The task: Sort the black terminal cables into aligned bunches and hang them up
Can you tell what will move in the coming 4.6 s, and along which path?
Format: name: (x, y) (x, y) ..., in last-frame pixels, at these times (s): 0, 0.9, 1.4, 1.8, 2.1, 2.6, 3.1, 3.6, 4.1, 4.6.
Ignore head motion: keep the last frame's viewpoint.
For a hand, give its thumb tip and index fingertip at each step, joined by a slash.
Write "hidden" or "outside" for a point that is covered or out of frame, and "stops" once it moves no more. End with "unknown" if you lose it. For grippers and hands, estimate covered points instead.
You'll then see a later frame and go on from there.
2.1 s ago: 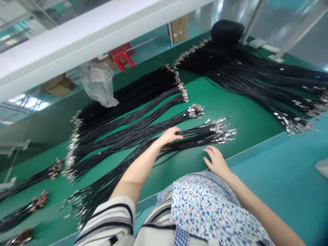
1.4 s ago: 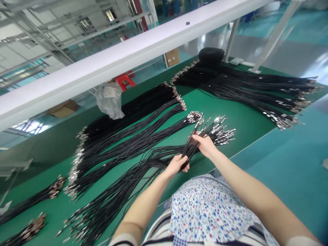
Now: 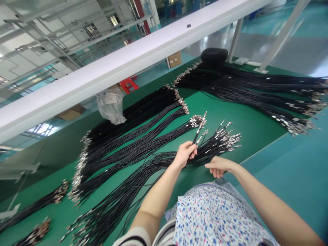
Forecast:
bunch of black cables with metal terminals: (191, 149) (199, 151) (196, 152) (197, 147) (203, 155) (207, 173) (198, 157) (198, 157) (186, 149) (184, 147)
left hand: (197, 145)/(197, 148) (205, 148)/(205, 151) (202, 149)/(201, 153) (203, 143)/(204, 147) (212, 150)/(210, 154) (213, 169)/(213, 173) (207, 156)/(205, 161) (206, 152)/(206, 155) (192, 142)/(192, 146) (189, 139)/(189, 144)
right hand: (203, 158)/(207, 166) (223, 133)/(216, 134) (228, 132)/(222, 128) (225, 133)/(222, 134) (223, 138)/(219, 137) (214, 149)/(209, 152) (217, 157)/(218, 164) (206, 158)/(208, 165) (205, 144)/(207, 151) (201, 142)/(204, 146)

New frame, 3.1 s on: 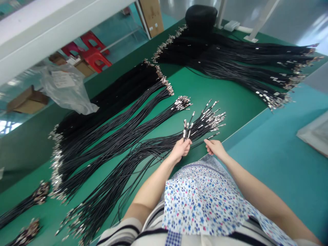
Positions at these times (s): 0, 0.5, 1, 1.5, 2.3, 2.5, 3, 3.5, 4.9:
bunch of black cables with metal terminals: (183, 142) (184, 141) (171, 135) (169, 133) (177, 135) (175, 135) (181, 137) (181, 134) (172, 137)
left hand: (192, 140)/(191, 145) (192, 136)/(192, 139) (176, 128)/(178, 131) (173, 125)/(174, 129) (184, 132)/(184, 134) (181, 131)/(183, 137) (187, 134)/(185, 140) (187, 131)/(185, 137) (179, 133)/(179, 140)
right hand: (203, 139)/(204, 144) (191, 142)/(194, 148) (191, 128)/(193, 134) (188, 125)/(190, 129) (178, 139)/(178, 138) (192, 147)/(194, 150) (209, 138)/(208, 144) (198, 134)/(199, 140) (194, 135)/(195, 139)

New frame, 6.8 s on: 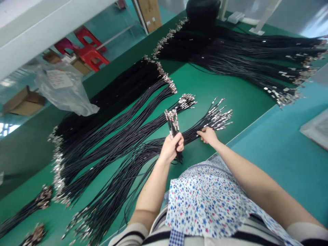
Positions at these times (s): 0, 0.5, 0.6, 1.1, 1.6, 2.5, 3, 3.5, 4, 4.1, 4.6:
bunch of black cables with metal terminals: (175, 139) (179, 136) (179, 136) (179, 136) (170, 132) (179, 131) (185, 132) (200, 145) (204, 150) (204, 151) (176, 138)
left hand: (181, 133)/(180, 139) (184, 129)/(182, 135) (184, 130)/(183, 136) (184, 130)/(183, 136) (178, 130)/(179, 132) (187, 127)/(181, 127) (194, 128)/(189, 130) (206, 144)/(202, 145) (211, 153)/(211, 150) (212, 155)/(214, 152) (183, 130)/(183, 134)
right hand: (198, 132)/(201, 132) (208, 129)/(207, 126) (208, 129)/(206, 126) (204, 127)/(206, 124) (195, 127)/(204, 123) (191, 140)/(190, 144) (209, 154)/(205, 154) (227, 157)/(227, 157) (225, 156)/(228, 158) (222, 153)/(227, 154) (209, 124)/(208, 130)

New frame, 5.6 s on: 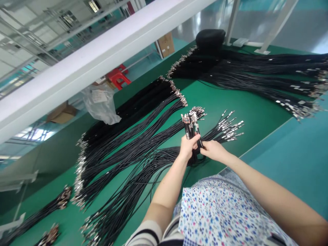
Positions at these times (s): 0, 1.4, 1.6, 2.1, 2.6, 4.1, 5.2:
bunch of black cables with metal terminals: (192, 140) (192, 143) (181, 140) (185, 143) (192, 146) (192, 146) (200, 148)
left hand: (200, 135)/(197, 135) (199, 138)/(200, 139) (189, 134)/(189, 135) (193, 137)/(193, 139) (201, 143)/(201, 146) (202, 143)/(201, 143) (211, 143)/(208, 145)
right hand: (201, 149)/(202, 150) (208, 145)/(207, 148) (226, 142)/(225, 144) (213, 143)/(214, 147) (214, 145)/(216, 151) (223, 152)/(223, 152) (220, 149)/(221, 150)

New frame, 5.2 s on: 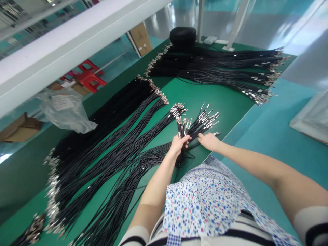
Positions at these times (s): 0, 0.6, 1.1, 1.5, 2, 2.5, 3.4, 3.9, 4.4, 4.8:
bunch of black cables with metal terminals: (182, 141) (180, 141) (183, 138) (174, 139) (170, 140) (171, 140) (177, 138) (170, 141) stops
left hand: (191, 136)/(189, 137) (187, 136)/(187, 138) (190, 135)/(188, 138) (181, 133)/(180, 134) (178, 135)/(178, 133) (176, 133)/(177, 133) (184, 133)/(183, 136) (177, 137)/(178, 138) (179, 136)/(180, 133) (179, 137)/(180, 138)
right hand: (201, 139)/(203, 141) (193, 133)/(191, 130) (191, 115)/(186, 116) (196, 133)/(200, 138) (194, 134)/(195, 136) (181, 147)/(186, 150) (198, 130)/(202, 136) (200, 132)/(201, 135) (187, 145)/(190, 150) (187, 142)/(191, 147)

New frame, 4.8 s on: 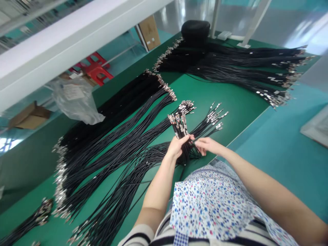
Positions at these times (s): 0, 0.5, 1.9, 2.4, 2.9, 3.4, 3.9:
bunch of black cables with metal terminals: (182, 140) (183, 138) (184, 137) (182, 139) (181, 139) (174, 136) (174, 131)
left hand: (190, 136)/(190, 137) (190, 133)/(189, 136) (191, 133)/(191, 137) (189, 135)/(189, 138) (188, 134)/(188, 137) (181, 128)/(180, 131) (180, 125)/(181, 129)
right hand: (196, 142)/(200, 147) (209, 134)/(211, 137) (209, 130)/(209, 130) (204, 141)/(205, 142) (217, 148)/(217, 152) (199, 109)/(198, 113) (198, 108)/(196, 112)

